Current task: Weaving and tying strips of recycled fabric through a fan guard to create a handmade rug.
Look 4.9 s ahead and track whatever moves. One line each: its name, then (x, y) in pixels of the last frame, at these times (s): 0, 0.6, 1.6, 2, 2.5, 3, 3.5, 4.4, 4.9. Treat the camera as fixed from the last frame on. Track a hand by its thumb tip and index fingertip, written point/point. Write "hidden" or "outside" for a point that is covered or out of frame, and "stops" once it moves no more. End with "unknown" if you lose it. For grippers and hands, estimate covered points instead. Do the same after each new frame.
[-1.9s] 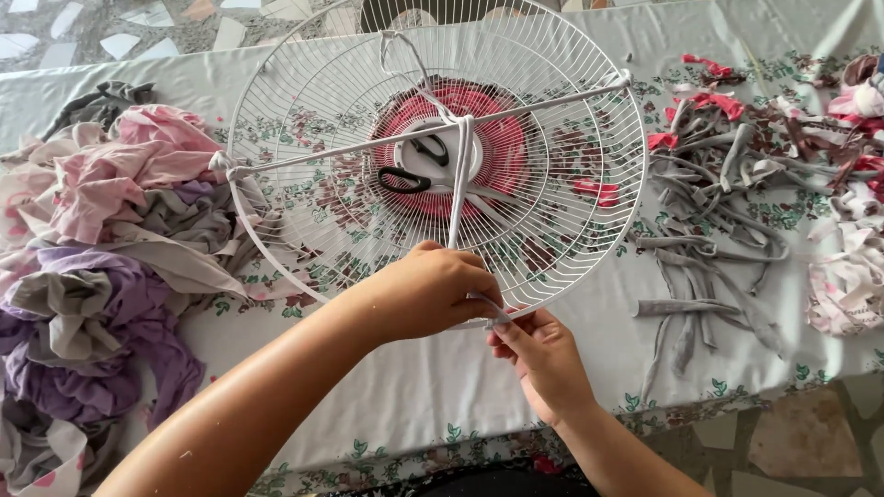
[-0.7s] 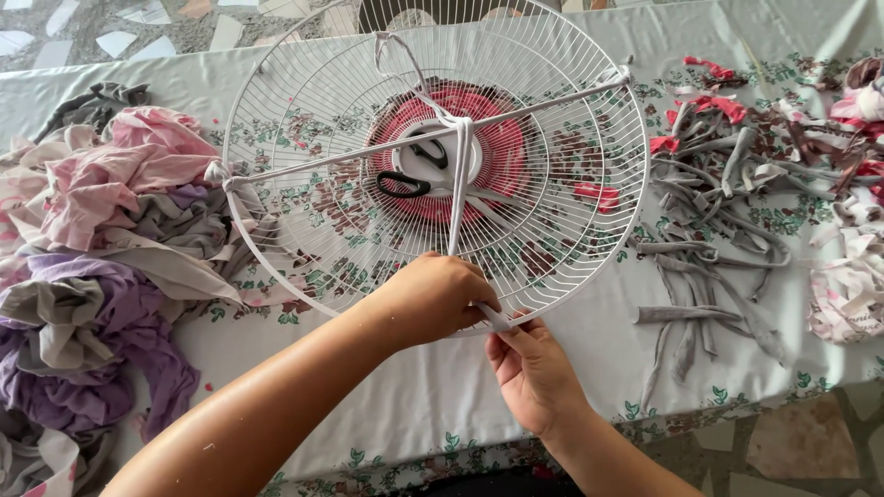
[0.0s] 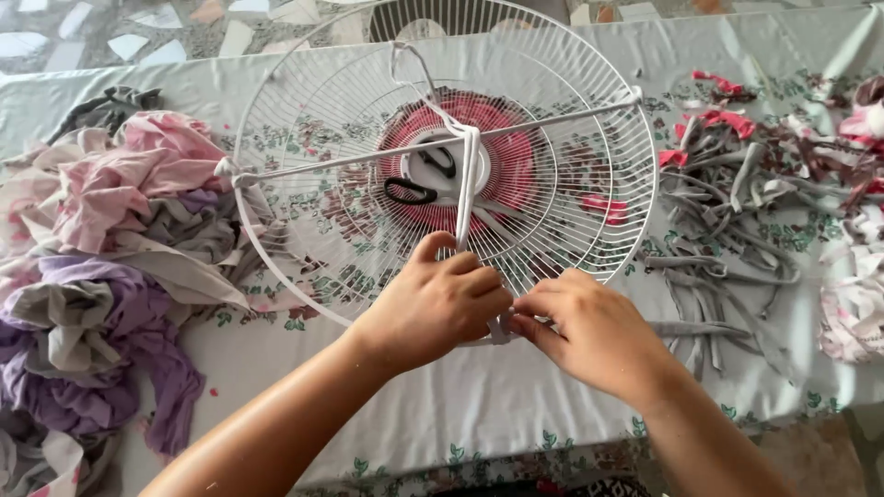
white wire fan guard: (445, 166) (449, 167) (476, 219) (493, 214) (486, 210) (489, 209) (475, 198) (462, 207) (464, 205)
long gray fabric strip: (467, 200) (471, 195) (494, 164) (484, 151) (482, 162) (492, 163) (513, 157) (503, 214) (509, 213)
left hand: (493, 312)/(479, 308) (498, 305)/(495, 297) (314, 64)/(316, 71) (287, 86)/(299, 73) (275, 110)/(285, 98) (315, 123)/(316, 116) outside (609, 316)/(608, 311) (633, 315)/(613, 324)
right hand: (515, 322)/(522, 317) (533, 302)/(537, 296) (663, 252)/(669, 242) (688, 225)/(692, 213) (677, 215)/(680, 206) (680, 213)/(683, 207) (665, 214)/(662, 202) (635, 294)/(630, 282) (650, 280)/(658, 275)

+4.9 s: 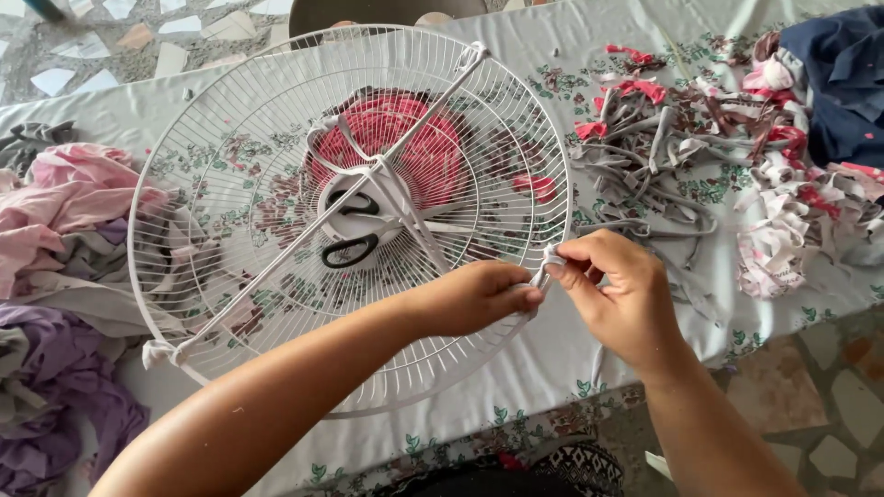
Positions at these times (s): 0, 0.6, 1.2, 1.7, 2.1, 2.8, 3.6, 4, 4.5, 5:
white wire fan guard: (354, 211) (353, 214) (340, 212) (336, 215) (341, 213) (334, 214) (334, 218) (366, 210) (361, 205) (356, 164)
long gray fabric strip: (403, 214) (397, 218) (377, 221) (371, 225) (377, 222) (370, 224) (362, 230) (439, 177) (386, 139) (330, 157)
left hand: (533, 301)/(520, 312) (522, 315)/(518, 312) (499, 314)/(513, 294) (501, 320)/(487, 327) (500, 317)/(489, 321) (503, 313)/(499, 298) (475, 299)/(469, 299) (358, 173)/(361, 176) (333, 214)/(339, 227) (363, 300)/(370, 291)
right hand: (543, 266)/(550, 260) (526, 314)/(528, 298) (515, 324)/(515, 316) (511, 315)/(509, 312) (518, 303)/(514, 308) (524, 288)/(522, 284) (532, 362)/(517, 340) (569, 220)/(564, 212) (455, 351)/(439, 340) (473, 247)/(446, 239)

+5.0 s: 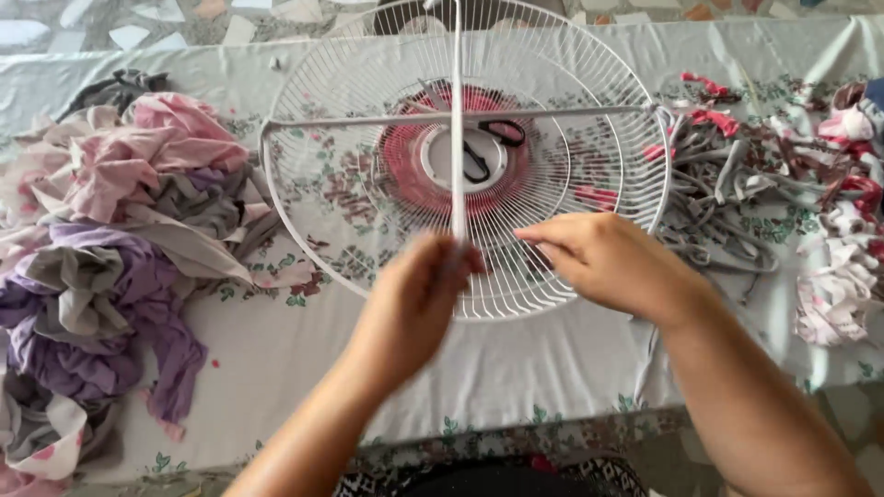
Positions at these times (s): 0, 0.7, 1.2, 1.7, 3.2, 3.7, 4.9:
white wire fan guard: (464, 156) (468, 181) stops
long gray fabric strip: (457, 145) (483, 201) (475, 191) (498, 195) (476, 192) (485, 196) (470, 176)
black-handled scissors: (477, 139) (481, 156) (648, 346) (617, 390) (603, 345) (584, 334) (584, 334)
left hand: (465, 281)/(472, 273) (501, 406)/(509, 382) (483, 378)/(497, 337) (492, 391)/(496, 320) (479, 368)/(499, 349) (491, 370)/(515, 349) (488, 316)/(501, 290)
right hand: (556, 249)/(528, 239) (495, 189)/(525, 179) (695, 382)/(658, 327) (669, 425)/(621, 373) (629, 363)/(615, 348) (529, 281)/(501, 276) (487, 165)/(490, 163)

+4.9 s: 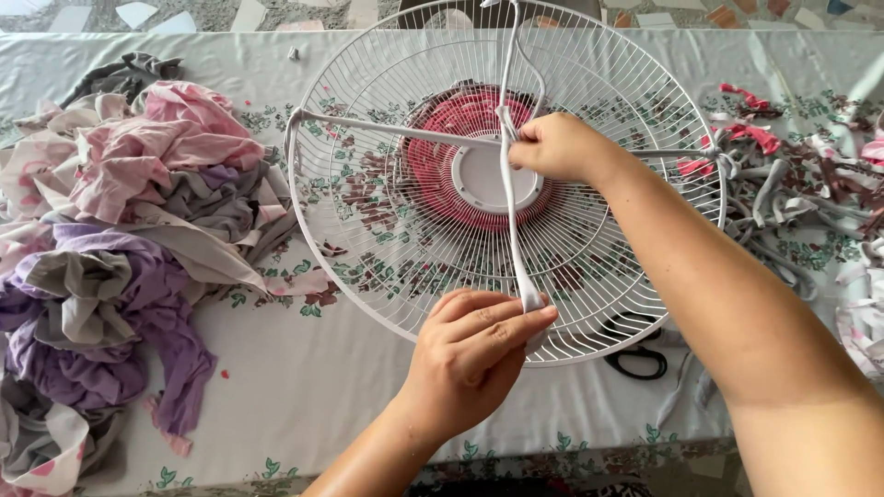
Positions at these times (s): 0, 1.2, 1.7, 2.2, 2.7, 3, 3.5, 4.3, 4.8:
long gray fabric strip: (507, 173) (528, 185) (511, 207) (507, 218) (507, 219) (510, 214) (501, 196) (505, 194) (504, 187)
left hand: (532, 335)/(552, 309) (548, 388)/(567, 366) (494, 396)/(516, 385) (482, 426)/(497, 421) (490, 467)/(510, 458) (463, 425)/(481, 400) (489, 380)/(486, 375) (496, 397)/(497, 392) (482, 355)/(489, 335)
right hand: (517, 158)/(519, 155) (523, 208)/(510, 171) (512, 417)/(514, 392) (490, 459)/(476, 455) (502, 394)/(479, 389) (497, 386)/(479, 392) (487, 399)/(462, 398) (505, 372)/(494, 361) (530, 374)/(517, 361)

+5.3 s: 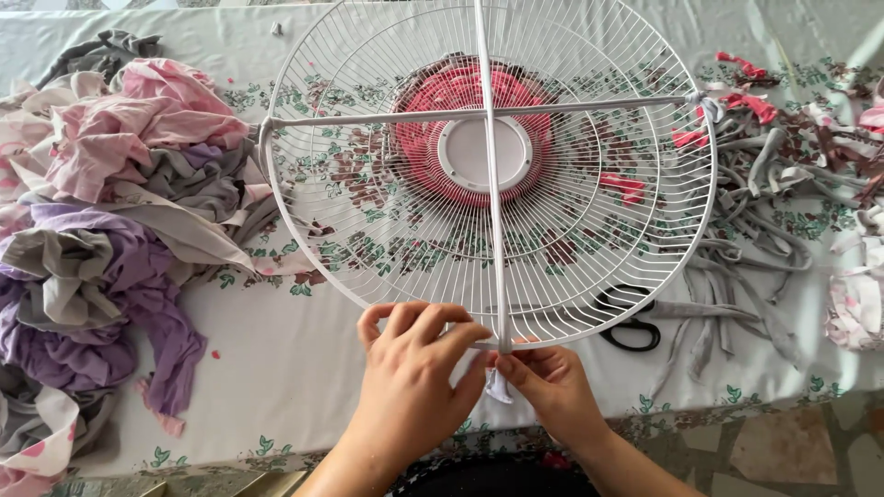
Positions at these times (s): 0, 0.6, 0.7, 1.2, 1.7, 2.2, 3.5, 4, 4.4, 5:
long gray fabric strip: (493, 173) (485, 164) (484, 166) (486, 164) (485, 166) (485, 169) (485, 169) (485, 170) (471, 165) (484, 167)
left hand: (487, 358)/(490, 329) (513, 357)/(507, 345) (510, 356)/(504, 344) (503, 349)/(497, 345) (506, 356)/(514, 341) (471, 363)/(482, 344) (491, 364)/(484, 360) (485, 349)/(490, 351) (490, 354)/(489, 348) (489, 360)/(491, 348)
right hand: (505, 368)/(494, 354) (512, 359)/(509, 357) (508, 361)/(502, 360) (504, 352)/(493, 338) (501, 353)/(488, 342) (502, 379)/(491, 368) (499, 408)/(490, 376) (528, 330)/(471, 328) (474, 188)/(481, 141) (532, 330)/(470, 313)

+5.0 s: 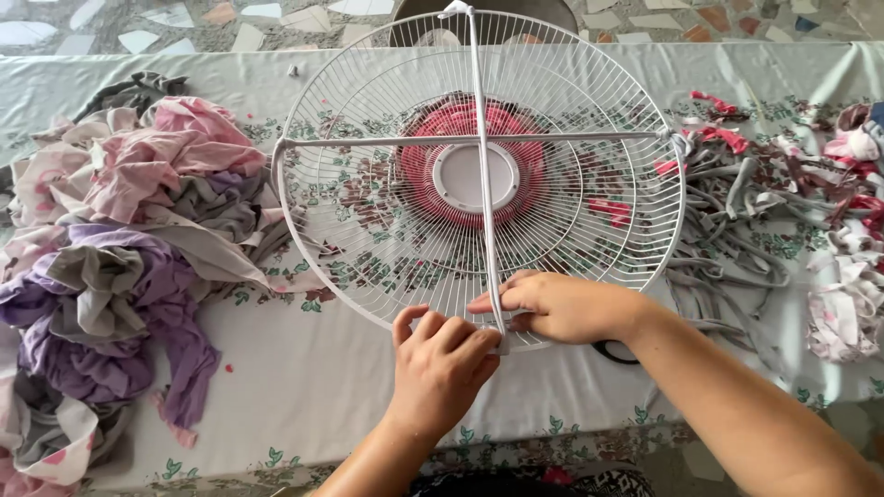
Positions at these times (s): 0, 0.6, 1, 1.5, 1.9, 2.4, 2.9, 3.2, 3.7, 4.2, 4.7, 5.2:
long gray fabric strip: (485, 179) (485, 175) (490, 176) (495, 178) (491, 178) (504, 171) (515, 164) (516, 167) (496, 174) stops
left hand: (493, 349)/(494, 336) (489, 348)/(490, 335) (490, 346)/(493, 331) (514, 347)/(490, 336) (482, 318)/(475, 324) (474, 329)/(469, 321) (469, 305)/(465, 293) (468, 307)/(464, 300) (493, 306)/(474, 308) (502, 311)/(485, 320) (509, 304)/(508, 303) (509, 306)/(501, 312)
right hand: (530, 324)/(474, 310) (515, 333)/(471, 326) (511, 333)/(505, 334) (510, 294)/(520, 307) (513, 280)/(509, 275) (487, 274)/(484, 272) (478, 265)/(488, 268) (472, 277)/(471, 276) (491, 329)/(507, 326) (498, 318)/(509, 326) (517, 307)/(510, 302) (514, 329)/(520, 277)

